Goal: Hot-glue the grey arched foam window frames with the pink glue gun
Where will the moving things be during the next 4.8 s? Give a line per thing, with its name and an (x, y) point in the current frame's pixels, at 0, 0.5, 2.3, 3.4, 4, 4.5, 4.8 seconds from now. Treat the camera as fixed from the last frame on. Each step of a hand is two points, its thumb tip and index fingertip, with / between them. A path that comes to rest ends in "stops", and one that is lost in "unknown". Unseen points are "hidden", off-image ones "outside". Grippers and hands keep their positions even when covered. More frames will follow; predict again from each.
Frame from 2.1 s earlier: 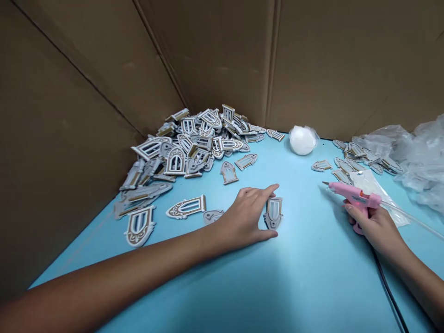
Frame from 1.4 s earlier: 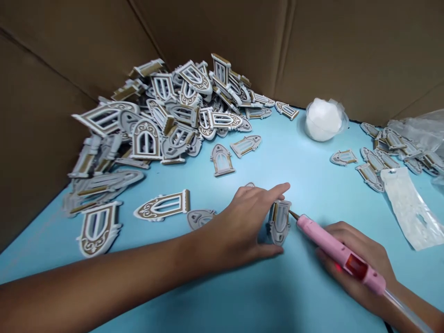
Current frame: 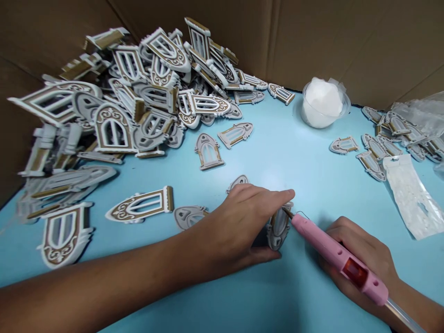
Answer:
pink hot glue gun: (339, 259) (339, 259) (388, 200) (348, 257) (337, 268) stops
small grey arched window frame: (279, 227) (279, 227) (277, 217) (337, 162) stops
small grey arched window frame: (238, 184) (238, 184) (238, 184) (254, 223) (271, 246) (276, 254) (277, 255)
left hand: (275, 252)/(293, 197) (275, 251)/(292, 195) (274, 241)/(261, 230) (246, 236)/(273, 186) (261, 258)/(292, 189) (268, 266)/(295, 199) (267, 267)/(295, 200)
right hand: (328, 247)/(326, 256) (326, 246)/(325, 255) (355, 201)/(355, 211) (335, 258)/(331, 267) (326, 265)/(320, 266) (328, 261)/(328, 273) (328, 260)/(329, 275)

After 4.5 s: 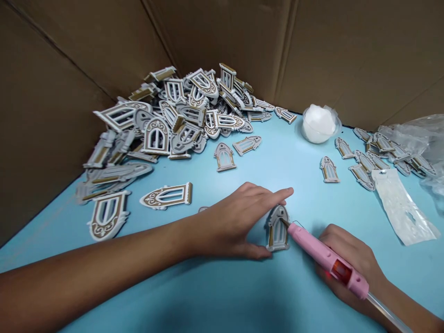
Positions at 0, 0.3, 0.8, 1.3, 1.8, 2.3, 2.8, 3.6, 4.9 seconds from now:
pink hot glue gun: (327, 260) (327, 261) (327, 262) (328, 262) (321, 274) (355, 227) (358, 217) (354, 219) (361, 211)
left hand: (268, 254)/(293, 193) (268, 254)/(293, 194) (269, 255)/(296, 196) (272, 254)/(295, 197) (275, 257)/(292, 202) (266, 262)/(289, 205) (265, 243)/(285, 204) (266, 232)/(273, 211) (266, 254)/(280, 213)
right hand: (321, 253)/(321, 264) (321, 253)/(321, 266) (322, 253)/(322, 265) (322, 254)/(323, 266) (331, 256)/(307, 254) (342, 227)/(340, 229) (342, 217)/(338, 211) (339, 219)/(334, 213) (338, 215)/(337, 216)

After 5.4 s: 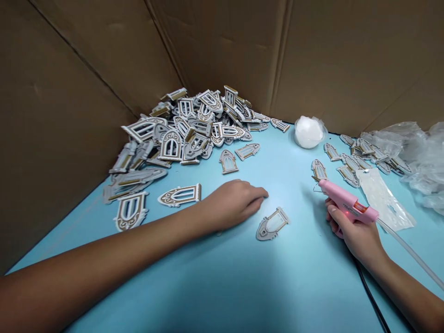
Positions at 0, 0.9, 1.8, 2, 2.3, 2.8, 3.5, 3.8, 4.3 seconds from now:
pink hot glue gun: (347, 202) (352, 198) (331, 228) (321, 245) (319, 246) (319, 246) (319, 245) (319, 244) (316, 250)
small grey arched window frame: (272, 224) (269, 215) (272, 209) (275, 216) (277, 220) stops
left hand: (260, 198)/(266, 201) (271, 243)/(289, 197) (273, 233)/(281, 175) (276, 239)/(288, 187) (278, 240)/(294, 195) (279, 242)/(294, 197) (281, 240)/(295, 198) (281, 240)/(294, 199) (279, 237)/(292, 203)
right hand: (326, 205)/(325, 207) (330, 201)/(329, 205) (316, 230)/(318, 234) (312, 237)/(307, 242) (313, 238)/(310, 250) (312, 237)/(313, 251) (314, 236)/(318, 253) (314, 237)/(317, 251) (318, 244)/(307, 248)

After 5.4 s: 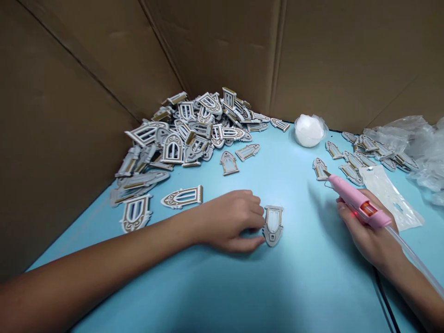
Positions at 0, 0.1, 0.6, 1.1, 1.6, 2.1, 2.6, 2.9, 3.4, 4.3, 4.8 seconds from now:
pink hot glue gun: (358, 201) (364, 203) (366, 203) (355, 210) (350, 216) (324, 244) (318, 251) (317, 253) (318, 254) (316, 253) (315, 251)
small grey arched window frame: (273, 225) (293, 213) (322, 204) (356, 194) stops
small grey arched window frame: hidden hidden hidden (269, 212) (267, 210) (270, 209) (274, 219) stops
left hand: (262, 238)/(250, 237) (267, 241)/(274, 220) (235, 218)/(247, 223) (249, 196)/(271, 189) (264, 228)/(274, 187) (264, 232)/(272, 184) (269, 245)/(281, 191) (270, 246)/(284, 194) (271, 248)/(283, 195) (271, 250)/(284, 195) (271, 249)/(282, 192)
right hand: (340, 203)/(338, 203) (343, 204)/(342, 202) (342, 204)/(343, 204) (335, 210)/(333, 208) (331, 214)/(330, 214) (314, 241)/(307, 244) (313, 247)/(311, 253) (315, 242)/(311, 253) (315, 242)/(313, 255) (313, 245)/(314, 258) (314, 248)/(311, 256)

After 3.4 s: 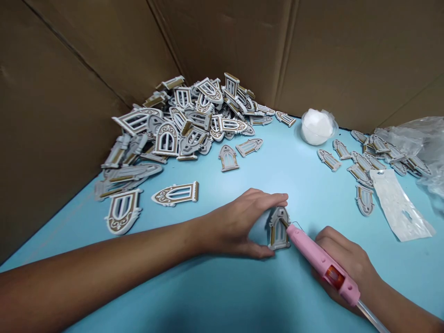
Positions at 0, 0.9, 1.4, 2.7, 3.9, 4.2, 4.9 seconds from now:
pink hot glue gun: (323, 265) (321, 263) (320, 261) hidden (330, 215) (319, 238) (314, 242)
small grey arched window frame: (278, 228) (279, 230) (277, 229) (275, 213) (270, 206) (273, 211) (277, 220)
left hand: (272, 257)/(289, 200) (272, 258)/(291, 201) (272, 258)/(289, 197) (257, 217)/(289, 190) (265, 231)/(270, 186) (267, 235)/(276, 191) (275, 241)/(285, 202)

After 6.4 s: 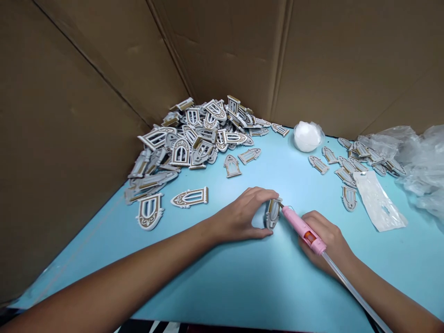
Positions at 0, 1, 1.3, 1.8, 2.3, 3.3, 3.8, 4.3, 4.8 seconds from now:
pink hot glue gun: (303, 229) (324, 207) (321, 209) (328, 208) (330, 209) (331, 206) stops
small grey arched window frame: (272, 213) (270, 217) (268, 217) (287, 214) (336, 198) (336, 198) (336, 198) hidden hidden
large white and gold arched window frame: (190, 197) (190, 197) (190, 197) (190, 197) (216, 199) (248, 202) (221, 196) (193, 190) (193, 190)
small grey arched window frame: (250, 155) (250, 155) (250, 155) (250, 155) (250, 155) (250, 155) (250, 155) (267, 176) (267, 211)
left hand: (272, 232)/(279, 199) (267, 210)/(275, 197) (265, 199)/(270, 192) (259, 216)/(264, 208) (220, 206)/(226, 199) (241, 200)/(252, 203) (217, 172)/(230, 168) (258, 196)/(265, 180) (266, 228)/(273, 202)
right hand: (303, 232)/(298, 235) (318, 211)/(317, 214) (316, 212)/(315, 215) (323, 212)/(321, 215) (322, 213)/(321, 217) (319, 209)/(325, 219) (319, 211)/(323, 219) (321, 210)/(325, 218) (315, 209)/(318, 211)

